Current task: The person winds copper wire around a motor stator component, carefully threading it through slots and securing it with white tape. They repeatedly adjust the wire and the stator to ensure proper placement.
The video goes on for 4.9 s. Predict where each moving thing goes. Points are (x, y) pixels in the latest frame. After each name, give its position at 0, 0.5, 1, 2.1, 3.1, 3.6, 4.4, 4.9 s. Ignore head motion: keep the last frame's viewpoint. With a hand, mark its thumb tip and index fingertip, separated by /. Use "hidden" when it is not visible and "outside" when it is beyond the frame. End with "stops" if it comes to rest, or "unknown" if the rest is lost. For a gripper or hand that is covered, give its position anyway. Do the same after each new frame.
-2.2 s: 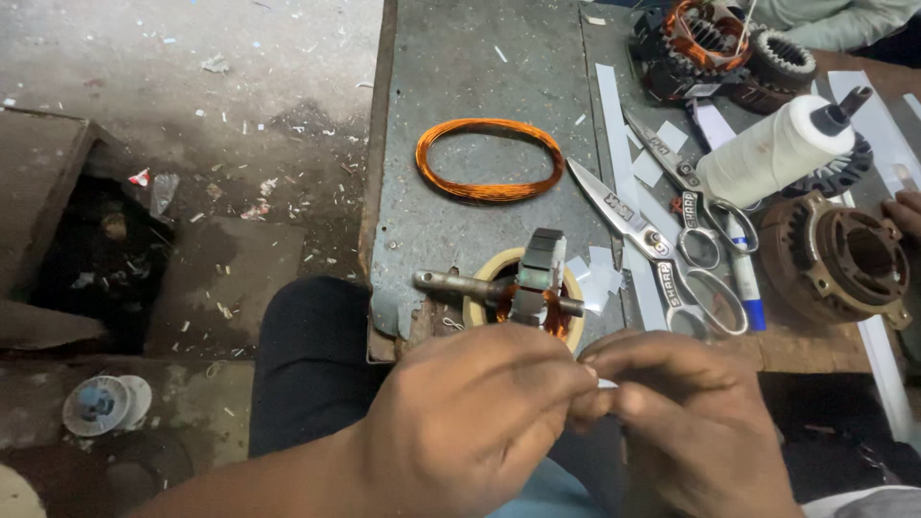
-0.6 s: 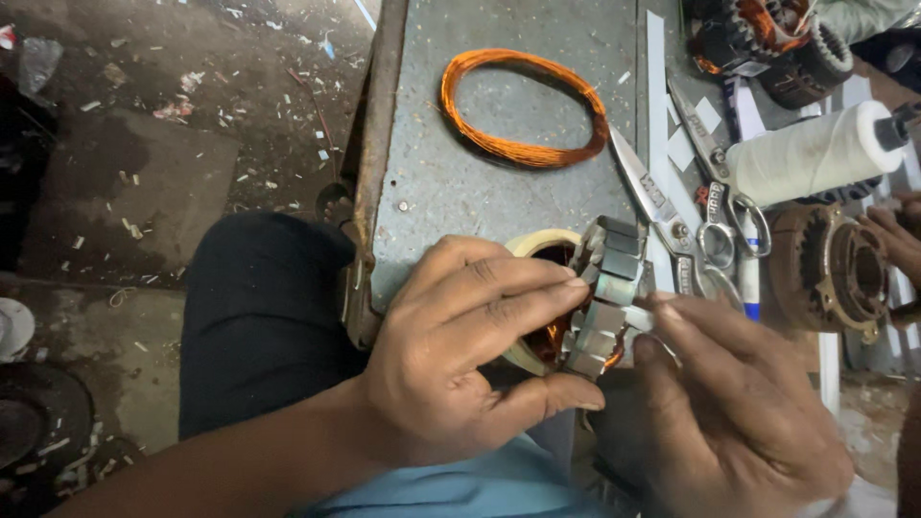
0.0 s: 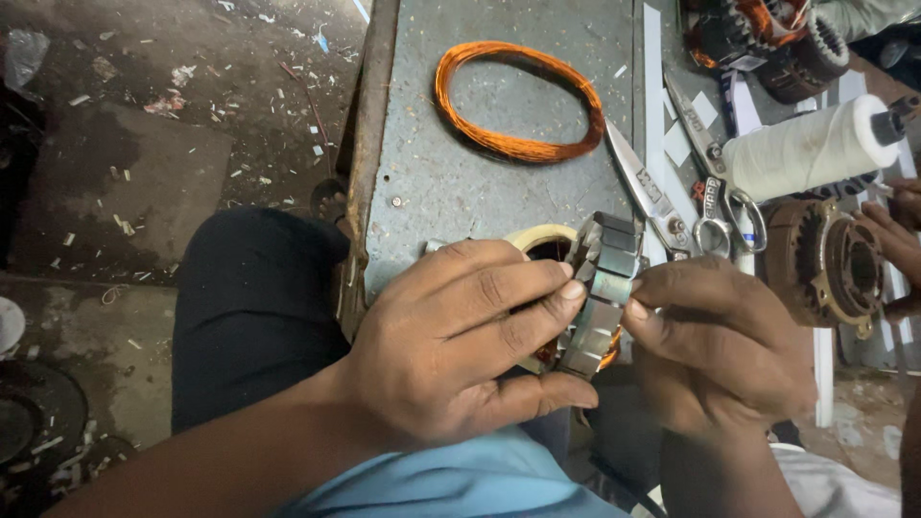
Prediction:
slotted metal stator with shaft: (600, 294) (597, 298) (583, 302) (566, 277) stops
copper wire coil: (518, 102) (518, 102) (536, 94) (532, 93) (601, 55) (624, 61) (659, 23) (684, 130)
left hand: (593, 412)/(575, 294) (598, 415)/(575, 307) (504, 63)/(517, 0) (513, 63)/(524, 42) (480, 7)/(453, 42) (485, 14)/(455, 68) (635, 202)/(611, 155) (581, 238)/(600, 200)
right hand: (626, 315)/(645, 315) (618, 319)/(636, 326) (553, 407)/(657, 211) (591, 71)/(585, 24) outside/(749, 62) outside/(732, 50) outside/(764, 43) (892, 76)/(873, 126)

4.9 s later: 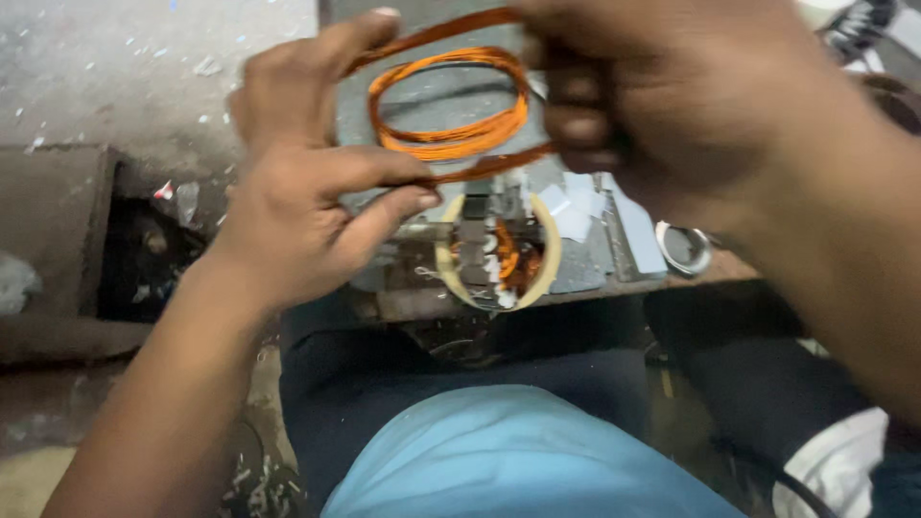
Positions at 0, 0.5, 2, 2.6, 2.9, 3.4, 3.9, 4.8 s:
copper wire coil: (460, 98) (512, 143) (570, 153) (609, 163) (597, 208) (558, 228) (500, 221) (530, 244)
left hand: (437, 206)/(432, 173) (439, 220)/(429, 204) (450, 171)/(457, 129) (462, 193)/(476, 153) (436, 216)/(466, 172) (455, 214)/(450, 170) (454, 207)/(457, 177) (467, 239)/(476, 213)
right hand: (532, 0)/(554, 37) (629, 68)/(619, 105) (550, 239)/(560, 225) (500, 332)/(542, 166) (494, 324)/(597, 132) (676, 239)/(653, 131) (523, 223)/(524, 190) (538, 278)/(572, 242)

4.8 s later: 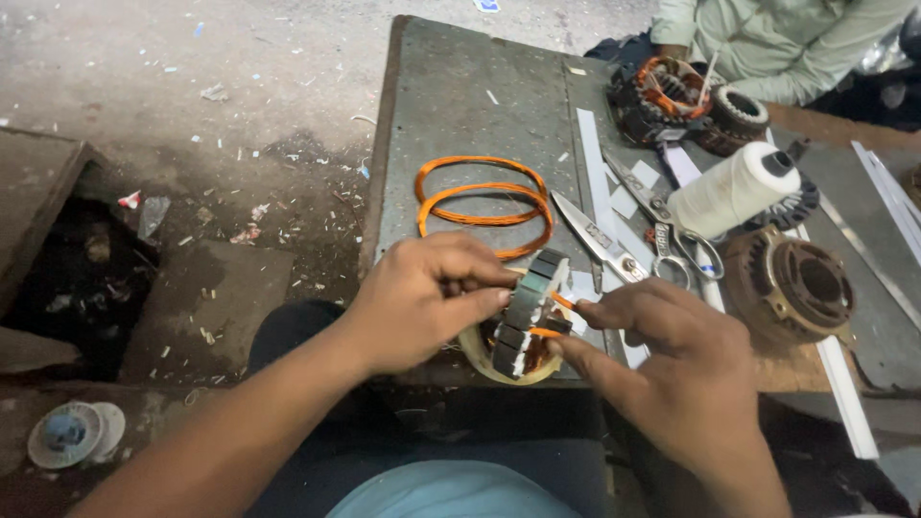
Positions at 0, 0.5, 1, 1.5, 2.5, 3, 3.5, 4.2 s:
slotted metal stator with shaft: (527, 314) (564, 300) (573, 288) (565, 308) (526, 302) (525, 305) (521, 311) (521, 311)
copper wire coil: (558, 317) (609, 338) (625, 340) (634, 317) (567, 254) (534, 249) (579, 262) (577, 293)
left hand: (503, 303)/(511, 282) (529, 354)/(531, 337) (552, 344)/(546, 326) (559, 331)/(585, 254) (486, 317)/(475, 305) (481, 303)/(480, 284) (510, 267)/(534, 230) (508, 275)/(519, 243)
right hand: (564, 347)/(596, 322) (668, 314)/(667, 290) (724, 355)/(702, 318) (660, 323)/(616, 309) (539, 318)/(564, 313) (544, 327)/(551, 311) (560, 365)/(568, 316) (601, 339)/(641, 222)

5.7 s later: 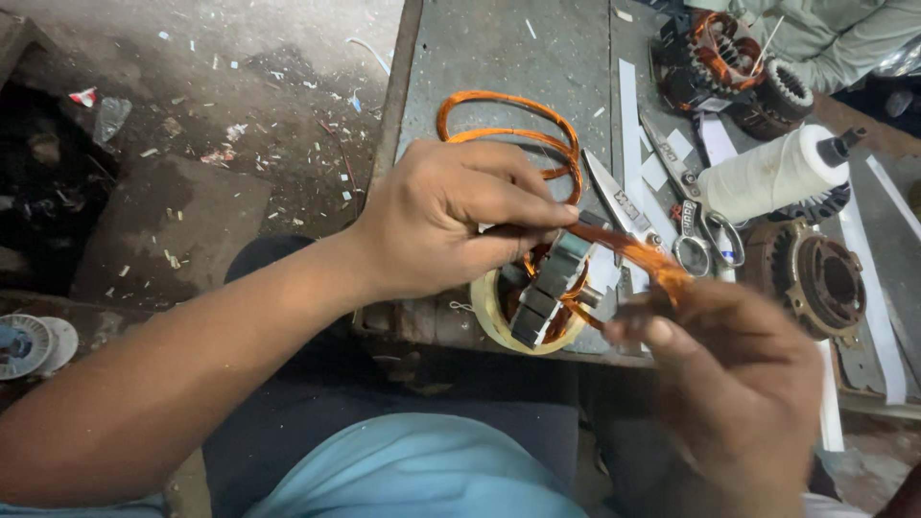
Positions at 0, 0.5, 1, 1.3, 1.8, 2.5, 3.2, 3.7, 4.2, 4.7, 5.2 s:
slotted metal stator with shaft: (551, 283) (551, 283) (551, 283) (553, 280) (546, 276) (612, 294) (570, 269) (613, 276) (599, 310) (611, 282) (570, 296)
copper wire coil: (626, 273) (586, 288) (592, 305) (593, 331) (579, 347) (647, 335) (598, 312) (657, 282) (558, 296) (625, 251) (593, 270)
left hand: (529, 239)/(566, 211) (536, 236)/(554, 224) (537, 236)/(546, 219) (537, 238)/(550, 222) (520, 240)/(544, 215) (587, 297)/(615, 250) (565, 313)/(616, 274) (533, 323)/(570, 295) (492, 327)/(524, 308) (550, 308)/(587, 296) (575, 306)/(570, 290)
right hand: (658, 326)/(664, 289) (606, 268)/(621, 251) (603, 268)/(619, 254) (610, 283)/(607, 246) (619, 355)/(585, 242) (706, 353)/(667, 329) (600, 419)/(590, 389) (626, 395)/(628, 349) (589, 280)/(589, 259) (589, 256)/(607, 224) (571, 327)/(598, 287)

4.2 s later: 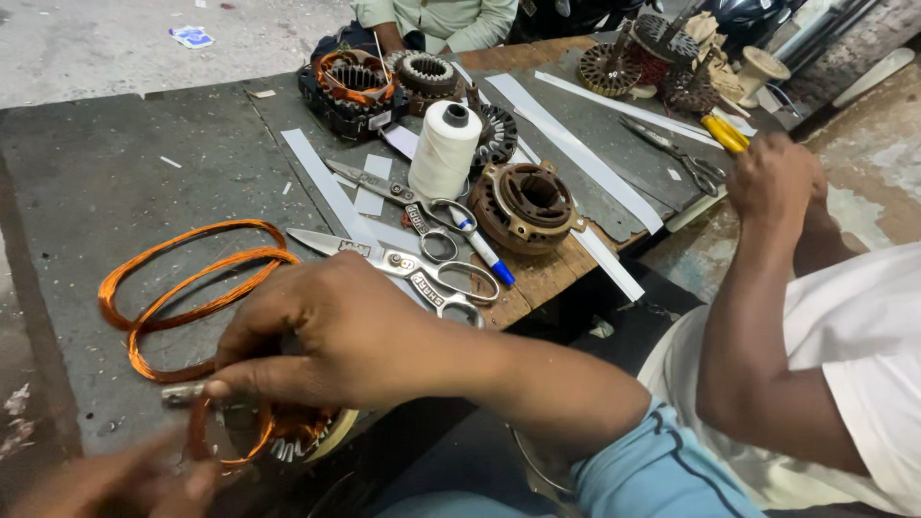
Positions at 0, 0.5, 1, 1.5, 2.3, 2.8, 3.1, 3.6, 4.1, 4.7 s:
slotted metal stator with shaft: (281, 410) (252, 393) (273, 402) (289, 392) (299, 385) (293, 390) (283, 392) (263, 373) stops
copper wire coil: (230, 429) (222, 371) (226, 396) (245, 383) (248, 377) (240, 383) (250, 371) stops
small white insulation paper piece: hidden hidden hidden hidden hidden hidden hidden hidden (431, 351) (339, 467)
left hand: (229, 479)/(241, 444) (228, 446)/(238, 421) (242, 433)/(220, 426) (238, 444)/(211, 430) (255, 438)/(225, 434) (237, 424)/(216, 423) (243, 438)/(222, 413) (280, 473)/(214, 412) (295, 476)/(270, 441) (286, 512)/(254, 508)
right hand: (234, 403)/(244, 373) (200, 394)/(202, 353) (284, 433)/(273, 387) (300, 404)/(298, 374) (302, 391)/(309, 365) (308, 404)/(305, 365) (298, 380)/(311, 352) (408, 388)/(392, 326) (452, 355)/(447, 347) (389, 440)/(365, 427)

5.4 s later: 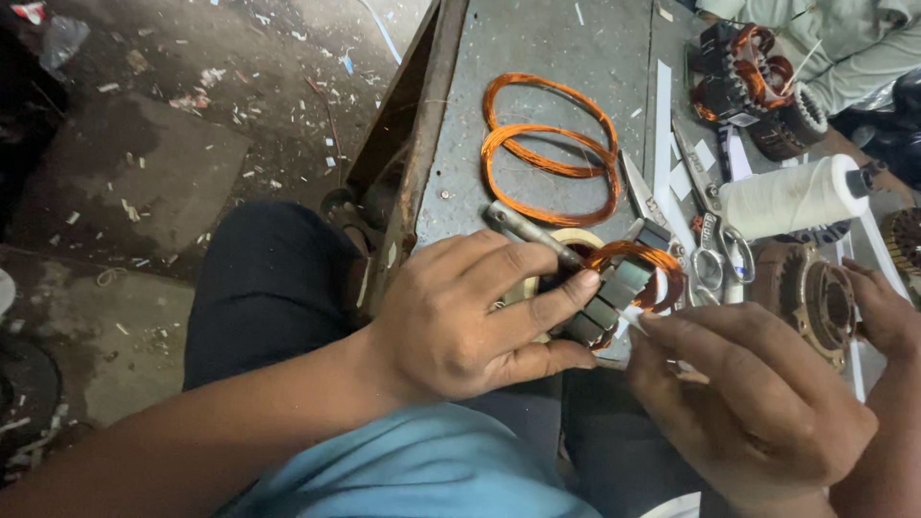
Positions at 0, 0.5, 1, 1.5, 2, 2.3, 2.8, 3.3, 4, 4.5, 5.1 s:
slotted metal stator with shaft: (616, 288) (620, 290) (619, 293) (634, 293) (627, 337) (621, 340) (616, 292) (602, 299) (609, 285) (619, 287) (609, 297)
copper wire coil: (636, 270) (639, 272) (637, 271) (638, 276) (663, 319) (686, 327) (620, 365) (599, 343) (607, 328) (616, 328) (606, 322)
left hand: (587, 372)/(596, 278) (587, 376)/(595, 292) (578, 381)/(588, 298) (593, 336)/(592, 322) (610, 320)/(605, 297) (669, 313)/(689, 280) (586, 354)/(616, 328) (575, 348)/(581, 332) (557, 344)/(592, 326) (570, 334)/(589, 320) (544, 319)/(576, 296)
right hand: (640, 332)/(663, 315) (655, 312)/(717, 273) (631, 321)/(685, 236) (636, 318)/(691, 244) (588, 367)/(698, 249) (569, 390)/(668, 240) (548, 380)/(661, 275) (596, 344)/(636, 338) (609, 324)/(653, 306) (618, 327)/(643, 332) (624, 324)/(649, 333)

